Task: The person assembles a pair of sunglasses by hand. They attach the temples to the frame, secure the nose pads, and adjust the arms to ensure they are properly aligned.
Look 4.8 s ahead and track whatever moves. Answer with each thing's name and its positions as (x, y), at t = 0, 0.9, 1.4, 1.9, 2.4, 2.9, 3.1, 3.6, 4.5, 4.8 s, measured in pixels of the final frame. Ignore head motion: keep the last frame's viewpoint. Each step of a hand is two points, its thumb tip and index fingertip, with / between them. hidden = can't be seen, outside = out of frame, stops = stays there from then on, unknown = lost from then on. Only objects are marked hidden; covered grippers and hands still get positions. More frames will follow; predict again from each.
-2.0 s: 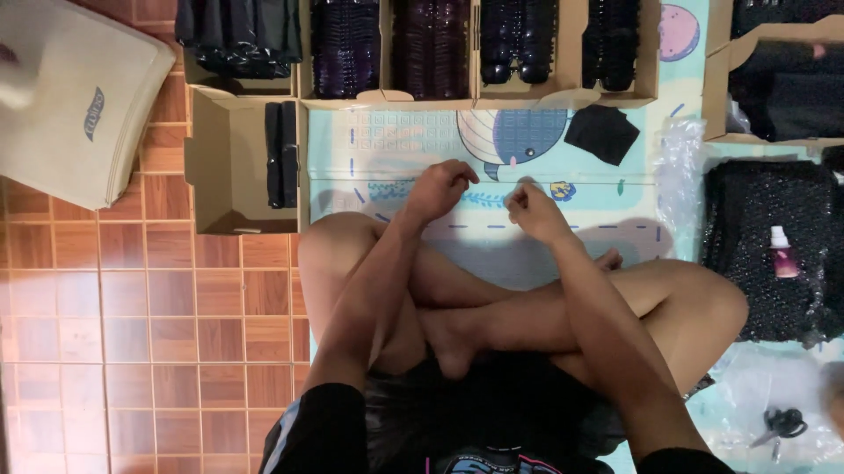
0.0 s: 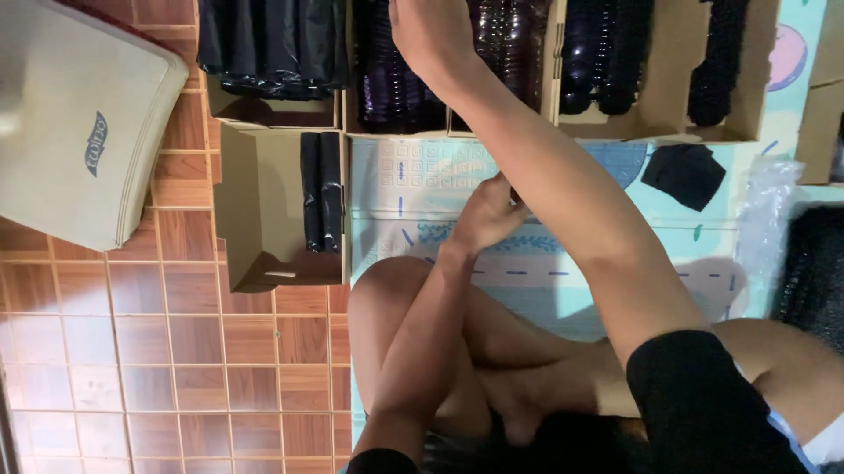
purple-tinted sunglasses with thin black arms: hidden (605, 236) (604, 259) (624, 233) (617, 232) (611, 226) (607, 227) (612, 234) (627, 232) (628, 238)
left hand: (532, 199)/(529, 190) (531, 233)/(543, 228) (591, 273)/(591, 240) (592, 251)/(590, 213) (607, 260)/(608, 221) (587, 227)/(588, 206) (576, 218)/(575, 210) (568, 229)/(585, 215) (571, 231)/(594, 212) (579, 244)/(600, 229)
right hand: outside/(399, 8) (635, 256)/(638, 244) (615, 269)/(622, 257) (637, 244)/(662, 217) (619, 236)/(630, 213) (634, 228)/(646, 209) (644, 226)/(647, 210) (679, 211)/(654, 206) (706, 202)/(664, 210) (696, 211)/(667, 222)

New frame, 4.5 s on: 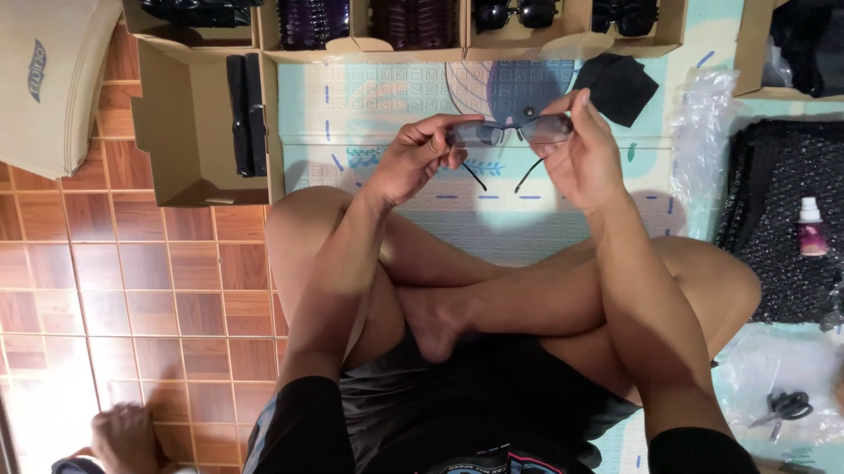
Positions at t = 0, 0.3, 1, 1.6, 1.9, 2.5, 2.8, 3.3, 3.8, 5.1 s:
purple-tinted sunglasses with thin black arms: (508, 134) (505, 138) (479, 138) (484, 139) (491, 143) (481, 181) (477, 205) (483, 177) (497, 141) (481, 139)
left hand: (441, 129)/(474, 115) (444, 138)/(471, 127) (422, 128)/(447, 118) (426, 131)/(453, 121) (437, 128)/(460, 120) (426, 155)/(466, 161) (419, 191)/(471, 192) (421, 176)/(463, 162) (441, 137)/(457, 121) (426, 110)/(433, 122)
right hand: (585, 97)/(549, 113) (574, 107)/(553, 125) (539, 145)/(523, 133) (517, 162)/(523, 136) (520, 167)/(536, 154) (515, 233)/(491, 171) (517, 248)/(490, 196) (523, 208)/(516, 163) (532, 162)/(544, 130) (533, 163)/(506, 129)

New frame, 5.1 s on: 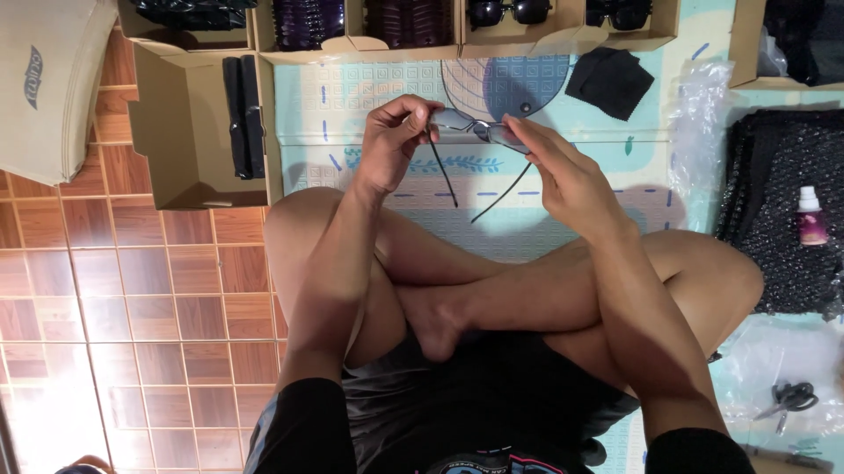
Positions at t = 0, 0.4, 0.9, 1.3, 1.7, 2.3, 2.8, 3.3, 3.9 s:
purple-tinted sunglasses with thin black arms: (480, 134) (484, 141) (487, 170) (485, 158) (484, 175) (485, 186) (482, 178) (479, 172) (481, 189)
left hand: (424, 107)/(432, 118) (439, 121)/(431, 139) (447, 123)/(443, 149) (471, 152)/(487, 122) (464, 180)/(482, 157) (469, 184)/(480, 176) (467, 179)/(490, 140) (465, 179)/(490, 131) (464, 170)/(485, 163)
right hand: (533, 157)/(505, 123) (540, 148)/(516, 151) (506, 163)/(513, 192) (502, 166)/(479, 177) (494, 185)/(482, 197) (489, 202)/(479, 211) (491, 191)/(477, 193) (487, 188)/(473, 189) (513, 168)/(508, 168)

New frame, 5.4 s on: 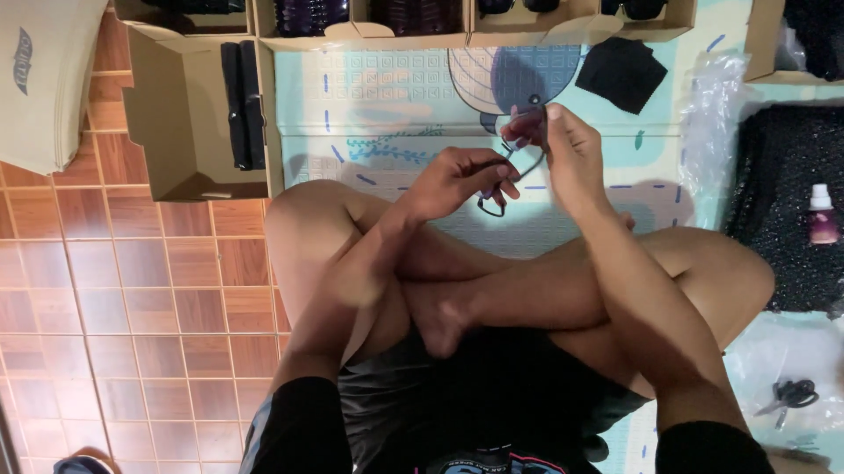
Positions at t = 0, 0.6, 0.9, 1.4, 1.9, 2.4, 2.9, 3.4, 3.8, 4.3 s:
purple-tinted sunglasses with thin black arms: (510, 155) (504, 166) (499, 150) (507, 150) (484, 129) (487, 115) (497, 127) (482, 124) (480, 122) (497, 149)
left hand: (505, 170)/(517, 180) (509, 189)/(517, 201) (506, 175)/(520, 181) (485, 149)/(491, 97) (467, 115)/(467, 104) (479, 128)/(472, 90) (483, 150)/(481, 107) (466, 138)/(467, 103) (470, 143)/(465, 104) (480, 165)/(484, 126)
right hand: (546, 109)/(515, 131) (536, 119)/(505, 138) (515, 147)/(490, 145) (518, 145)/(507, 168) (537, 118)/(504, 114) (532, 117)/(523, 89) (503, 149)/(541, 101) (552, 129)/(532, 100) (534, 136)/(528, 103) (498, 175)/(502, 134)

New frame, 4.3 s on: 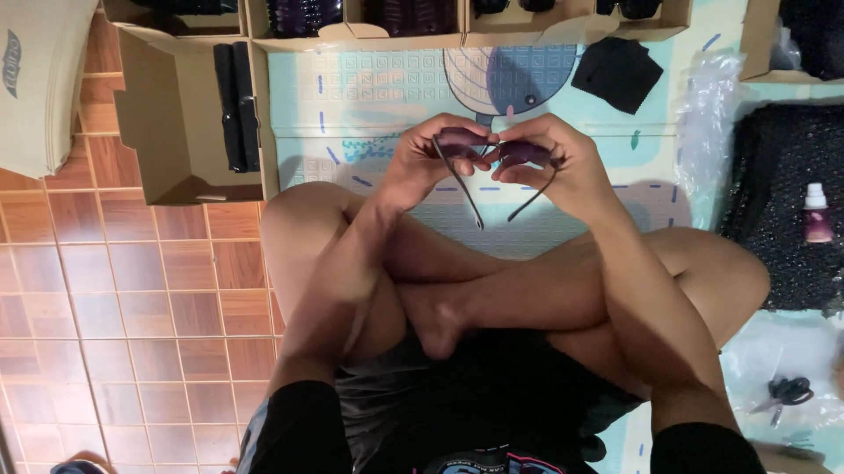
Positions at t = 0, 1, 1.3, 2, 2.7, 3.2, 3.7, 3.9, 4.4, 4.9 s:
purple-tinted sunglasses with thin black arms: (494, 153) (461, 126) (458, 112) (476, 138) (459, 136) (469, 161) (472, 163) (474, 162) (479, 169) (487, 199)
left hand: (478, 169)/(482, 129) (448, 130)/(448, 114) (433, 128)/(435, 106) (438, 105)/(461, 144) (442, 102)/(464, 96) (464, 123)/(483, 127) (471, 131)/(485, 137) (475, 131)/(486, 135) (477, 162)/(481, 136) (491, 173)/(494, 159)
right hand: (496, 179)/(500, 138) (511, 156)/(512, 139) (520, 137)/(526, 128) (548, 114)/(543, 110) (525, 145)/(505, 138) (503, 166)/(503, 156) (502, 163)/(505, 154) (519, 156)/(519, 149) (510, 165)/(509, 155) (490, 195)/(498, 183)

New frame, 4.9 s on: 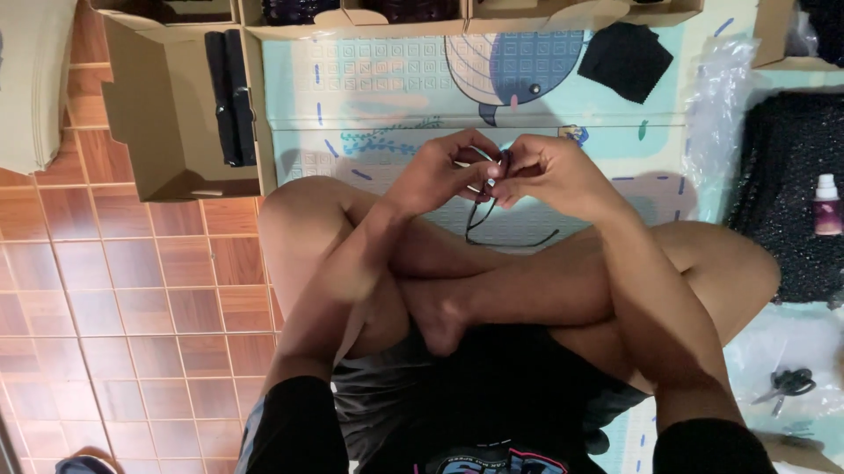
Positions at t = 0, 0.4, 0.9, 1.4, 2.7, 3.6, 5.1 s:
purple-tinted sunglasses with thin black arms: (491, 195) (514, 177) (494, 180) (490, 172) (495, 159) (492, 169) (482, 207)
left hand: (495, 168)/(499, 153) (504, 177)/(502, 120) (498, 167)/(511, 118) (497, 171)/(501, 115) (494, 160)/(511, 145) (497, 185)/(488, 179) (473, 155)/(480, 150)
right hand: (495, 191)/(503, 179) (518, 156)/(528, 140) (521, 139)/(510, 128) (529, 146)/(528, 124) (515, 164)/(506, 169) (504, 187)/(500, 195) (600, 149)/(603, 137)

